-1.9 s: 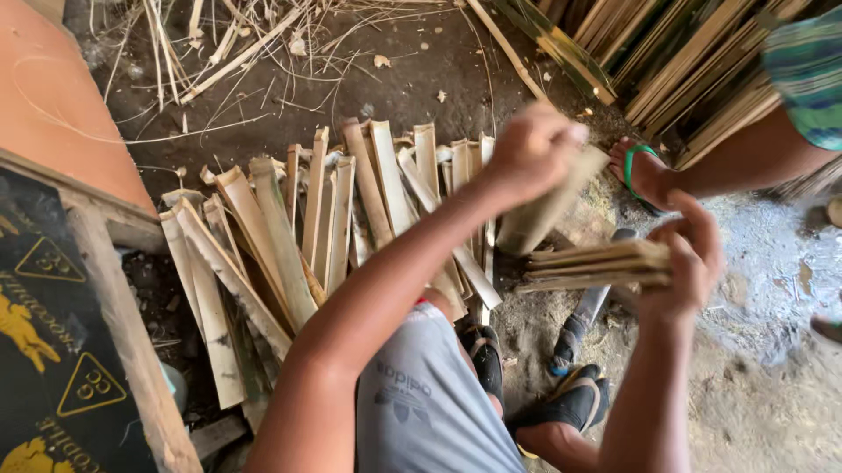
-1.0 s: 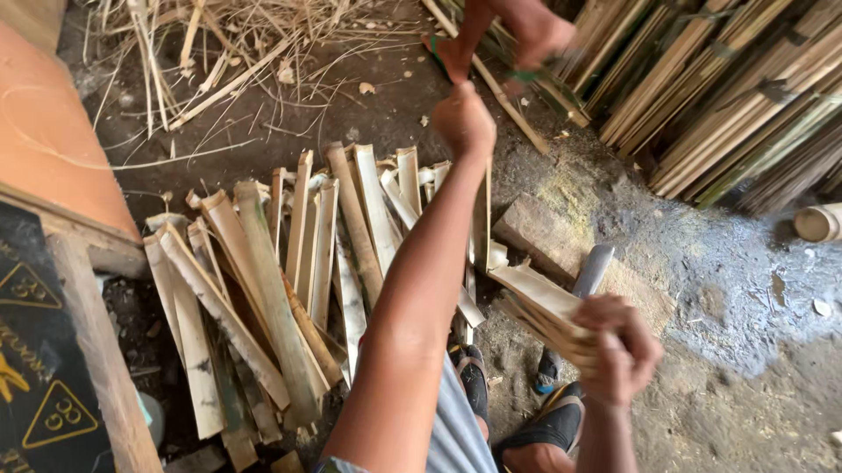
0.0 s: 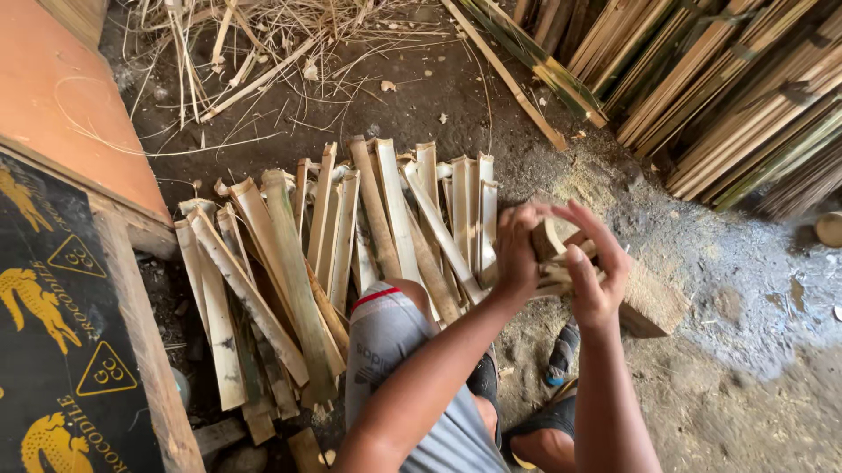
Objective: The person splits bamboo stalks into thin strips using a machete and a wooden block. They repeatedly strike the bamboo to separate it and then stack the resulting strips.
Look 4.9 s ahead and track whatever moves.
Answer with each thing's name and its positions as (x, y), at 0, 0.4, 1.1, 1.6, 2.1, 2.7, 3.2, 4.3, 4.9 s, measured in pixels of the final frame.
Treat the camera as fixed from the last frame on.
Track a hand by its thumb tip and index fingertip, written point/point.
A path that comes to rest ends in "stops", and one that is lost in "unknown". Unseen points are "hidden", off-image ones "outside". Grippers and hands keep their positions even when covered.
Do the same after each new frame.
bundle of split bamboo strips: (559, 263) (493, 329) outside (173, 357) (191, 326) stops
bundle of split bamboo strips: (287, 276) (287, 276) (287, 276) (287, 276) (287, 276) (273, 255) (270, 300) (228, 313) (228, 313)
left hand: (528, 208)/(546, 213) (482, 250)/(474, 240) (226, 342)/(275, 314) (286, 329)/(267, 325) (262, 327)/(240, 327) (340, 282)/(281, 297) (287, 320)/(281, 318) (319, 254)/(291, 259) (342, 252)/(338, 260)
right hand: (576, 248)/(576, 209) (505, 301)/(477, 235) outside/(246, 469) (269, 428)/(270, 372) (287, 369)/(278, 341) (321, 217)/(320, 214) (303, 326)/(300, 298) (341, 307)/(345, 292) (335, 291)/(332, 272)

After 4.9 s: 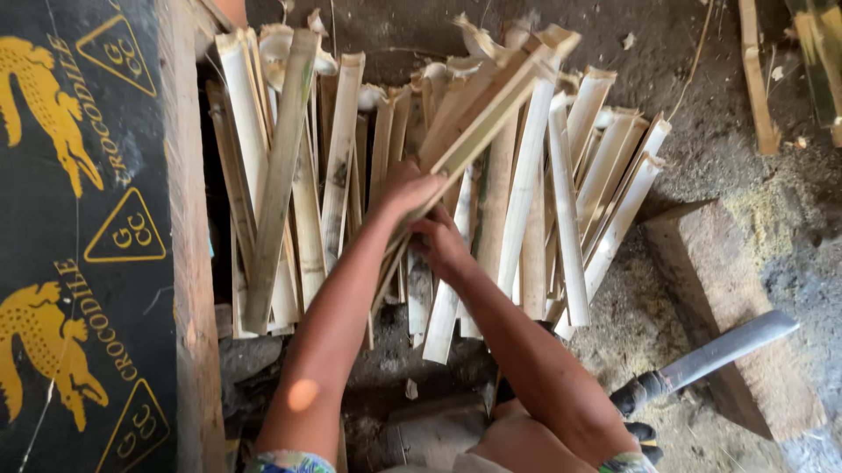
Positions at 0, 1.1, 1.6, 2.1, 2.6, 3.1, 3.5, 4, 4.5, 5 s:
bundle of pale bamboo strips: (460, 151) (252, 196) (251, 216) (251, 216) hidden hidden hidden hidden hidden hidden
green-skinned bamboo strip: hidden (401, 160) (398, 161) (334, 198) (279, 192) (276, 169) stops
brown bamboo strip: (497, 184) (497, 184) (509, 138) (490, 146) (390, 183) (391, 168) hidden hidden hidden hidden
bundle of split bamboo strips: hidden (412, 222) (412, 222) (412, 222) (412, 222) (440, 200) (452, 199) (430, 195) (358, 177) (387, 180)
left hand: (443, 178)/(429, 180) (350, 195)/(307, 173) (415, 201)/(364, 180) (375, 186)/(348, 168) (354, 191)/(295, 152) (415, 204)/(389, 184) (454, 205)/(435, 204) (444, 216)/(415, 201) (392, 215)/(339, 177) (428, 215)/(398, 185)
right hand: (413, 224)/(417, 194) (426, 229)/(448, 195) (462, 248)/(531, 204) (467, 243)/(490, 226) (413, 265)/(425, 241) (442, 246)/(489, 207) (447, 240)/(493, 210) (439, 254)/(465, 220) (417, 237)/(420, 209) (457, 256)/(465, 217)

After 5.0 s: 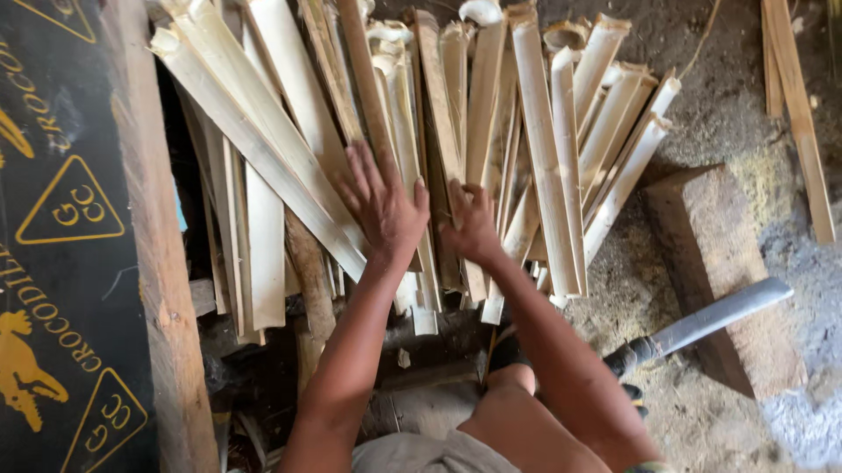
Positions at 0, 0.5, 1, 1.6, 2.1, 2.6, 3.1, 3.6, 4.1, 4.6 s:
bundle of split bamboo strips: (375, 145) (388, 168) stops
bundle of split bamboo strips: (546, 158) (545, 148) (549, 164) (340, 152) (327, 144) stops
bundle of split bamboo strips: (618, 145) (618, 145) (618, 145) (618, 145) (605, 171) (599, 165) (599, 169) (577, 150) (461, 141) (240, 143)
left hand: (420, 182)/(387, 150) (545, 174)/(516, 169) (543, 165)/(530, 171) (366, 162)/(308, 144) (486, 187)/(465, 155) (574, 175)/(540, 143) (585, 166)/(539, 152) (595, 176)/(552, 167) (474, 205)/(396, 146) (285, 181)/(199, 170)
right hand: (451, 225)/(460, 183) (535, 213)/(544, 200) (525, 206)/(539, 183) (374, 250)/(379, 188) (580, 217)/(608, 211) (581, 197)/(581, 210) (569, 217)/(569, 201) (559, 193)/(554, 192) (434, 232)/(435, 187) (365, 217)/(372, 160)

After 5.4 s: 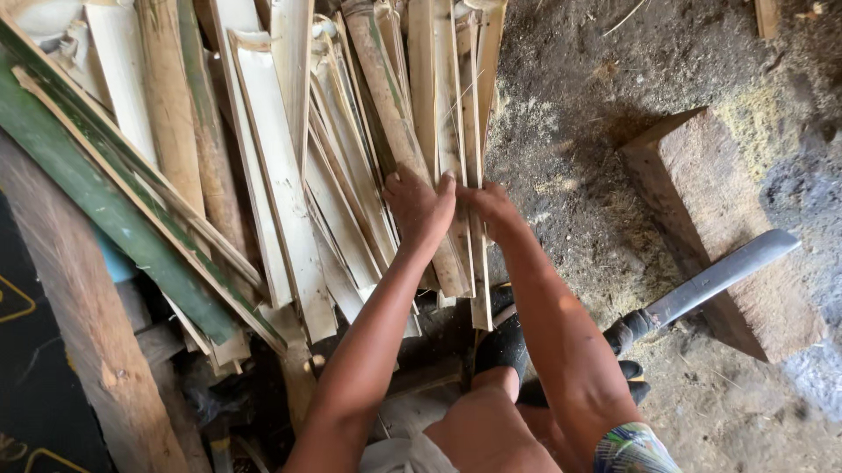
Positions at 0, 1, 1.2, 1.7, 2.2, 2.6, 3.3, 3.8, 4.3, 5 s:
machete: (704, 286) (704, 286) (704, 286) (704, 286) (704, 286) (704, 286) (704, 286) (704, 286) (704, 286) (708, 311)
bundle of tan bamboo strips: (441, 145) (383, 132) (374, 134) (387, 136) (410, 143) (458, 219) stops
left hand: (447, 171)/(396, 160) (369, 205)/(350, 174) (386, 188)/(360, 154) (425, 156)/(406, 102) (450, 162)/(430, 112) (718, 292)/(727, 268) outside outside outside (766, 440)/(839, 331)
right hand: (453, 192)/(458, 203) (380, 204)/(418, 139) (409, 183)/(440, 144) (399, 217)/(434, 177) (449, 227)/(462, 177) (691, 320)/(689, 296) outside outside outside (700, 413)/(712, 409)

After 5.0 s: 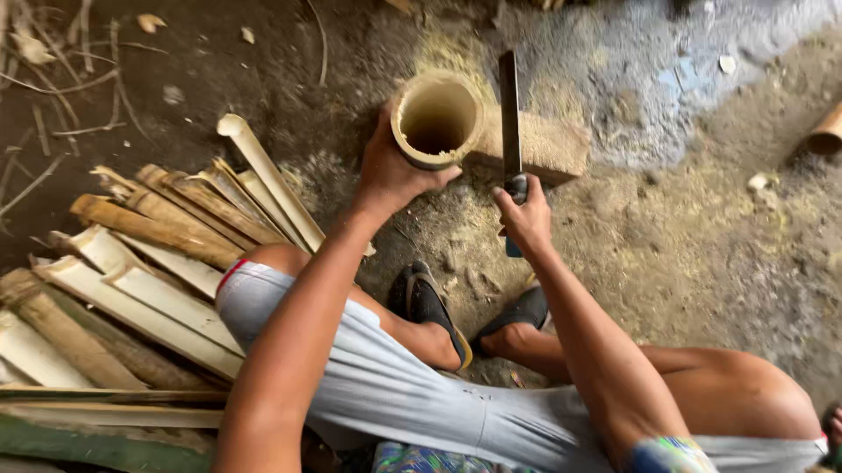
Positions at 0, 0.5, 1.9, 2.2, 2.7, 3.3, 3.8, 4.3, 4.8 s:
machete: (510, 145) (459, 103) (471, 149) (469, 132) (450, 122) (451, 134) (515, 117) (500, 128) (577, 125)
green bamboo tube: (434, 125) (437, 137) (451, 160) (423, 154) (427, 163) (440, 163) (494, 156) (451, 147) (440, 170)
left hand: (463, 172)/(413, 94) (465, 183)/(412, 115) (481, 175)/(419, 129) (445, 196)/(413, 119) (462, 198)/(396, 131) (467, 196)/(415, 124) (496, 201)/(442, 132) (476, 195)/(432, 124) (446, 215)/(423, 127)
right hand: (504, 198)/(517, 190) (470, 233)/(492, 209) (447, 291)/(481, 274) (474, 280)/(491, 261) (457, 250)/(485, 236) (466, 243)/(485, 226) (495, 234)/(509, 233) (500, 310)/(517, 280) (499, 280)/(530, 267)

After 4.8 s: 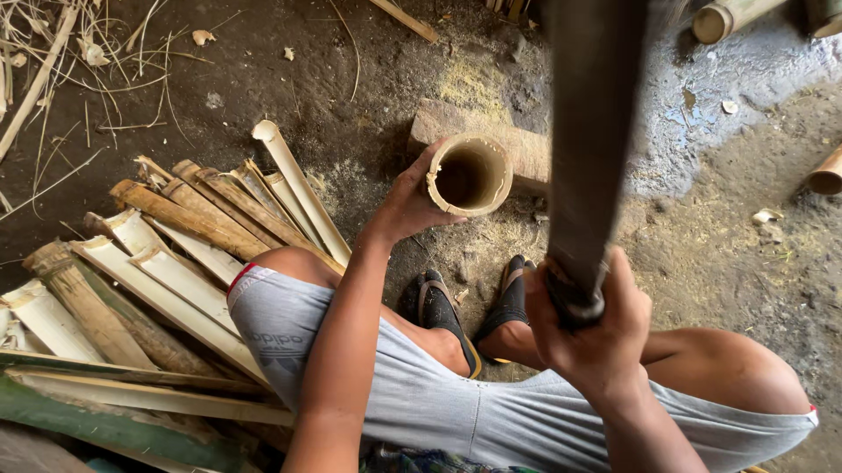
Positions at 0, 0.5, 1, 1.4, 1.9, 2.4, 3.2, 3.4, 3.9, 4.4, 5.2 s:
machete: (589, 145) (491, 147) (491, 150) (497, 149) (459, 147) (504, 143) (488, 168) (479, 153) (480, 159) (492, 141) (485, 143)
green bamboo tube: (467, 176) (494, 175) (487, 178) (456, 172) (466, 174) (516, 172) (467, 189) (465, 187) (482, 182) (478, 171) (477, 175)
left hand: (467, 220)/(451, 137) (508, 218)/(465, 143) (511, 209)/(457, 159) (470, 218)/(454, 147) (469, 221)/(457, 142) (526, 213)/(481, 147) (473, 227)/(463, 150) (472, 228)/(461, 149) (500, 220)/(447, 139) (509, 200)/(439, 159) (479, 221)/(463, 139)
right hand: (527, 274)/(556, 262) (508, 253)/(523, 251) (493, 259)/(517, 243) (512, 270)/(529, 247) (495, 244)/(508, 233) (551, 235)/(564, 236) (516, 277)/(536, 266) (513, 283)/(536, 274) (508, 253)/(528, 247) (498, 252)/(521, 235) (510, 246)/(531, 237)

